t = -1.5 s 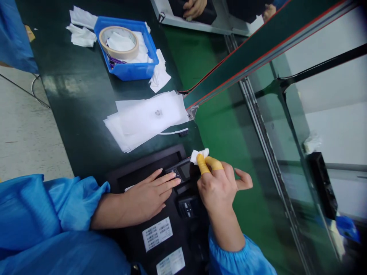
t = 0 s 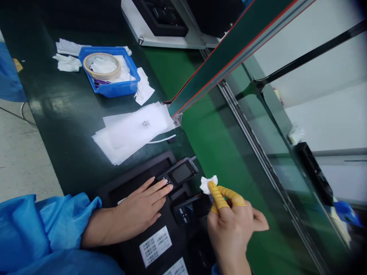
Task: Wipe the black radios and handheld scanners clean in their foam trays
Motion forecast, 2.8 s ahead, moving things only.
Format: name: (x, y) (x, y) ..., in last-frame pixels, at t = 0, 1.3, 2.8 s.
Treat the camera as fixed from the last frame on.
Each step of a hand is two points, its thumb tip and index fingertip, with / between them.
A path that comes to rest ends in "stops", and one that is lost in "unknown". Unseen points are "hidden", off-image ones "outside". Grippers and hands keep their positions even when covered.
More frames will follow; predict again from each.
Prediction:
small white cleaning wipe: (208, 184) (192, 168) (185, 193)
right hand: (220, 204)/(213, 193) (201, 178)/(194, 182) (196, 214)/(188, 216)

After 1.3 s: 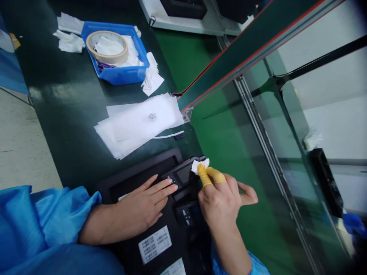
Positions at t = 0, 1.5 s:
small white cleaning wipe: (199, 166) (189, 193)
left hand: (164, 211)/(172, 197) (161, 211)/(166, 203)
right hand: (208, 178)/(200, 181) (200, 215)/(191, 216)

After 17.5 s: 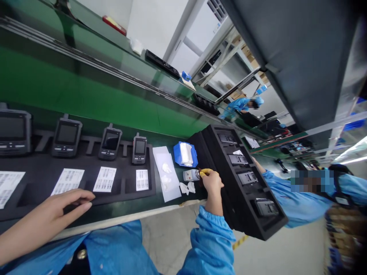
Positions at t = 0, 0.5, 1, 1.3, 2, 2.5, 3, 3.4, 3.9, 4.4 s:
dark brown plastic scraper: (199, 174) (197, 170) (127, 146) (47, 118) (16, 134) (12, 134) (17, 134) (10, 135) (13, 134) (8, 133)
right hand: (201, 171)/(204, 172) (204, 165)/(208, 166) unknown

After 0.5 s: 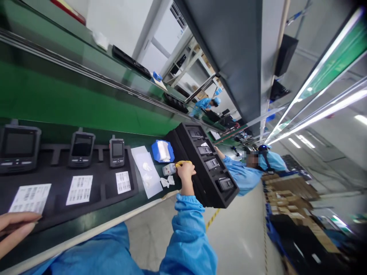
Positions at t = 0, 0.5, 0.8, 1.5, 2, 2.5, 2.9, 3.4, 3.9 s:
dark brown plastic scraper: (174, 166) (103, 152) outside outside outside outside outside outside outside

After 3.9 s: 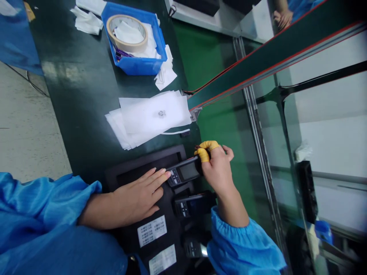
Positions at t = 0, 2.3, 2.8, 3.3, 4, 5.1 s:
dark brown plastic scraper: (197, 153) outside outside outside (202, 163) (204, 165)
left hand: (159, 208)/(163, 191) (209, 199)/(219, 166) (203, 204)/(219, 163) (177, 184)/(201, 157) (177, 185)/(199, 160) (177, 184)/(196, 164)
right hand: (203, 151)/(199, 150) outside outside unknown

